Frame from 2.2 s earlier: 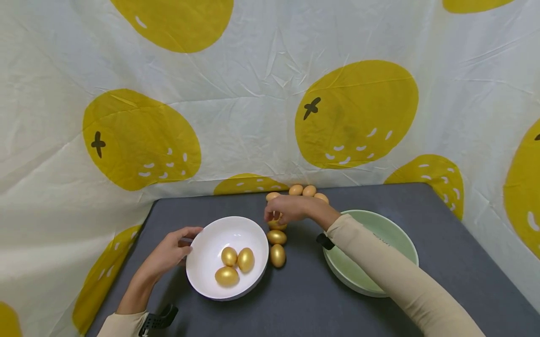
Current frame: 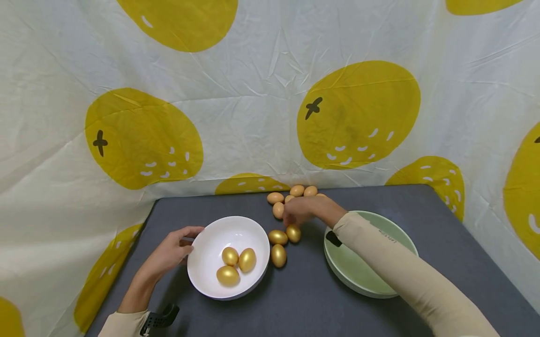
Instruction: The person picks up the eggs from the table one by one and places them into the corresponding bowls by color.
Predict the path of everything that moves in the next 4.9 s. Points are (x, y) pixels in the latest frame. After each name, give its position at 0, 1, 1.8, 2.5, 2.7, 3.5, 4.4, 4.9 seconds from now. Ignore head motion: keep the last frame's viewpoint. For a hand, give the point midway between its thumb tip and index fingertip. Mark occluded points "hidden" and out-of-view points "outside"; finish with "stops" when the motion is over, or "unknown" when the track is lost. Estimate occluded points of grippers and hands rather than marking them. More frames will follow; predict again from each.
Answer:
golden egg: (293, 232) (302, 234) (294, 226) (288, 224) (287, 224) (275, 231) (262, 239) (256, 245)
right hand: (297, 226) (309, 237) (298, 231) (293, 230) (291, 230) (279, 236) (265, 244) (260, 251)

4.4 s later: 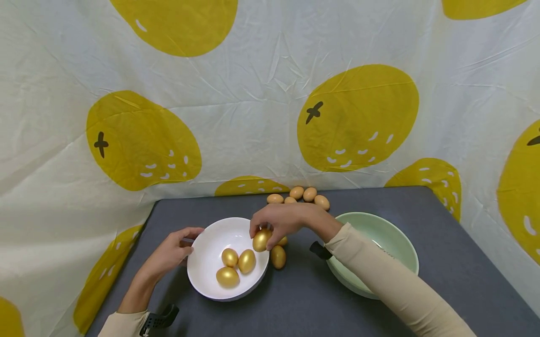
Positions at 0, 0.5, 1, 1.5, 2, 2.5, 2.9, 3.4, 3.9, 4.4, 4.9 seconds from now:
golden egg: (262, 240) (256, 245) (252, 253) (250, 262) (249, 267) (248, 270) (248, 274) stops
right hand: (265, 245) (260, 252) (256, 261) (254, 269) (254, 274) (252, 277) (253, 279) (253, 269) (257, 251) (265, 240) (274, 234)

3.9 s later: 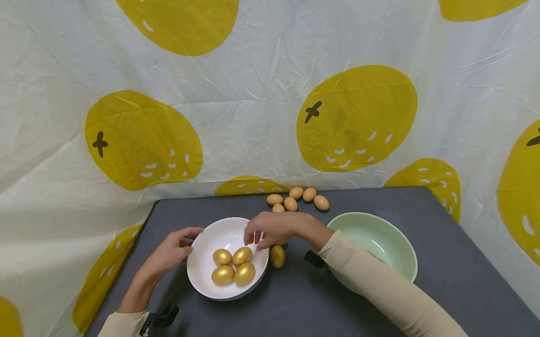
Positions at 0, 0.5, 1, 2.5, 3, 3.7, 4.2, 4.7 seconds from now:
golden egg: (278, 239) (278, 239) (278, 239) (278, 239) (276, 235) (279, 231) (283, 227) (283, 224)
right hand: (257, 250) (265, 239) (274, 233) (280, 236) (280, 236) (283, 235) (286, 233) (286, 229)

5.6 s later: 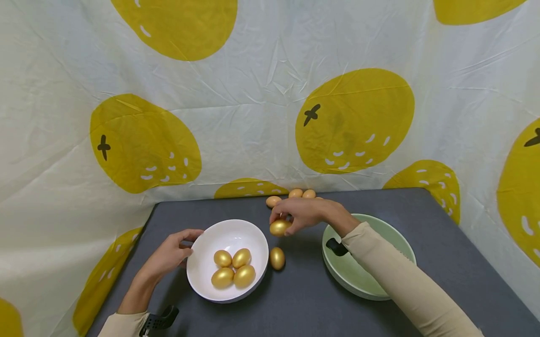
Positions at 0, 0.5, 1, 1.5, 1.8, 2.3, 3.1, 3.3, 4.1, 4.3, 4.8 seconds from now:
golden egg: (280, 227) (273, 230) (266, 234) (260, 238) (257, 241) (252, 245) (249, 248) (249, 250) (247, 257) stops
right hand: (284, 232) (277, 234) (268, 238) (262, 242) (259, 244) (255, 247) (254, 250) (255, 250) (254, 245) (256, 238) (272, 236)

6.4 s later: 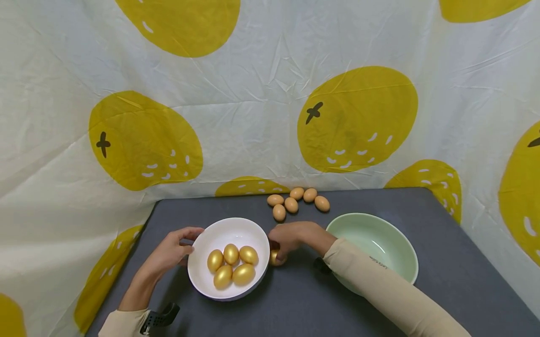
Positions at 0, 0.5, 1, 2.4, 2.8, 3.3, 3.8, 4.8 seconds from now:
golden egg: (277, 256) (279, 253) (279, 246) (261, 242) (255, 250) (252, 261) (253, 265) (252, 268)
right hand: (283, 260) (286, 256) (284, 250) (265, 247) (260, 254) (257, 264) (258, 269) (263, 248)

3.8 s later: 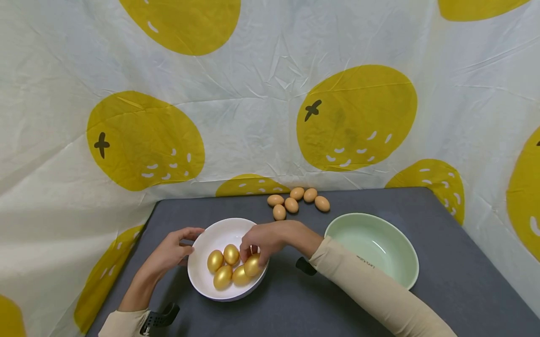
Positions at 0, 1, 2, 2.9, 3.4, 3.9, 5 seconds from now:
left hand: (204, 242) (204, 241) (229, 209) (255, 197) (267, 197) (278, 199) (290, 209)
right hand: (258, 269) (263, 248) (336, 220) (379, 217) (381, 221) stops

